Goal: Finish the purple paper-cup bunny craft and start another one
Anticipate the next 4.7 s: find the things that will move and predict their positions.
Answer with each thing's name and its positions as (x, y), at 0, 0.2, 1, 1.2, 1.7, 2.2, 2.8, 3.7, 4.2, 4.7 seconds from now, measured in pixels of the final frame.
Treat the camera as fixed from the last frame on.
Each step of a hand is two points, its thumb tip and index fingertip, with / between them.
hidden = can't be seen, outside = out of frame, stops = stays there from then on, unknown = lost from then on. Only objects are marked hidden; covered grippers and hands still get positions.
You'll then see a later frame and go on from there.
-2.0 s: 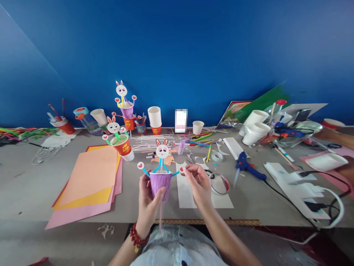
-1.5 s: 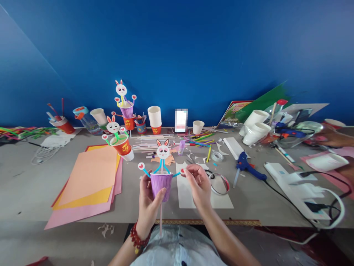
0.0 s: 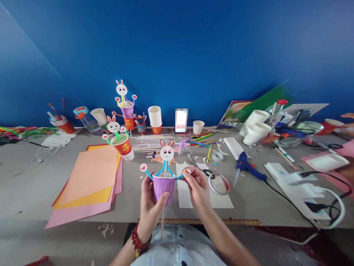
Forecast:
purple paper-cup bunny with blue straw arms: (164, 186) (164, 186) (165, 187) (165, 186) (164, 186) (164, 186) (163, 179) (165, 177) stops
left hand: (165, 190)/(153, 174) (165, 190)/(153, 175) (166, 191)/(154, 175) (166, 190)/(154, 175) (164, 189)/(153, 175) (164, 190)/(153, 175) (162, 183)/(153, 170) (167, 181)/(164, 170) (168, 182)/(166, 173) (169, 182)/(167, 173)
right hand: (184, 172)/(185, 173) (185, 172)/(185, 173) (184, 173)/(187, 176) (185, 173)/(188, 177) (185, 173)/(185, 174) (179, 177)/(180, 175) (169, 191)/(170, 183) (167, 198)/(167, 203) stops

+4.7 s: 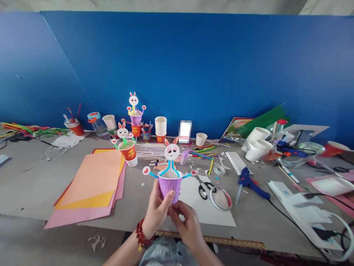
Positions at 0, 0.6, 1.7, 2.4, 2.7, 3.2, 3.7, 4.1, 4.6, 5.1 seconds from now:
purple paper-cup bunny with blue straw arms: (170, 186) (171, 188) (167, 182) (167, 184) (167, 184) (168, 184) (165, 182) (164, 181) (162, 178) (166, 181)
left hand: (172, 190)/(170, 181) (172, 190)/(171, 184) (168, 185)/(164, 174) (169, 187)/(166, 178) (169, 187)/(166, 178) (169, 187)/(166, 178) (168, 185)/(165, 178) (167, 184)/(163, 177) (166, 182)/(161, 173) (167, 184)/(159, 172)

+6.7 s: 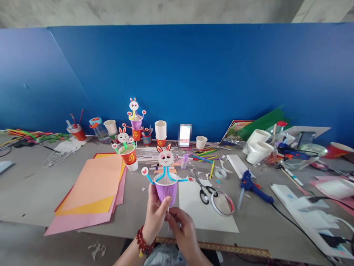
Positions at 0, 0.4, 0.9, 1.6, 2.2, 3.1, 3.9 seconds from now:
purple paper-cup bunny with blue straw arms: (166, 190) (161, 184) (167, 175) (162, 170) (160, 165) (156, 165) (154, 165)
black-handled scissors: (204, 191) (204, 191) (204, 191) (206, 191) (222, 180) (170, 204) (170, 202)
right hand: (167, 213)/(164, 216) (167, 211)/(162, 213) (172, 206)/(168, 206) (209, 194)/(211, 194) (221, 190)/(220, 183) (170, 200)/(166, 212) (170, 198)/(165, 209)

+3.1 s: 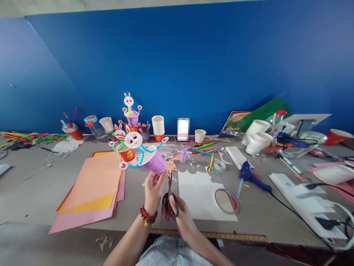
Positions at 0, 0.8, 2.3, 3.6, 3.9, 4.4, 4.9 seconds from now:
purple paper-cup bunny with blue straw arms: (154, 160) (152, 161) (156, 166) (165, 180) (161, 183) (163, 190) (163, 191)
black-handled scissors: (170, 198) (169, 196) (181, 206) hidden (183, 202) stops
left hand: (166, 171)/(165, 172) (166, 171)/(165, 172) (162, 179)/(163, 179) (161, 192)/(160, 175) (160, 184)/(161, 177) (160, 191)/(163, 181) (160, 194)/(163, 180)
right hand: (170, 194)/(166, 206) (170, 193)/(165, 203) (177, 205)/(181, 208) (165, 192)/(167, 184) (169, 192)/(170, 185) (179, 181)/(178, 179) (180, 181)/(177, 182)

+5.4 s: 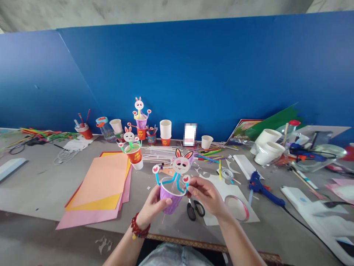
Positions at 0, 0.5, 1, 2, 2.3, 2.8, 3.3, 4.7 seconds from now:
purple paper-cup bunny with blue straw arms: (171, 197) (172, 197) (175, 195) (178, 197) stops
left hand: (169, 198)/(171, 184) (170, 198)/(172, 182) (159, 181)/(159, 174) (167, 180)/(168, 181) (167, 180)/(167, 180) (167, 180)/(166, 180) (165, 181)/(166, 179) (177, 197)/(175, 181)
right hand: (187, 187)/(187, 192) (188, 186)/(188, 191) (190, 186)/(189, 192) (192, 187)/(191, 192) (193, 185)/(191, 191) (192, 184)/(191, 187) (192, 184)/(192, 188) (269, 199)/(269, 190)

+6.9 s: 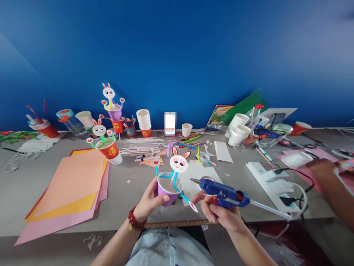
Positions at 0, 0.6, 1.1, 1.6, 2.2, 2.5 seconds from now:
purple paper-cup bunny with blue straw arms: (169, 189) (160, 190) (169, 191) (153, 175) (146, 171) (147, 170)
blue hot glue gun: (221, 194) (224, 196) (201, 199) (164, 172) (171, 192) (169, 192)
left hand: (168, 197)/(169, 178) (156, 184)/(159, 170) (161, 182)/(166, 169) (148, 178)/(147, 162) (148, 179)/(139, 164) (149, 181)/(140, 167)
right hand: (209, 204)/(201, 201) (214, 201)/(211, 201) (185, 194)/(185, 191) (159, 175)/(160, 174) (172, 198)/(173, 198) (170, 196)/(171, 198)

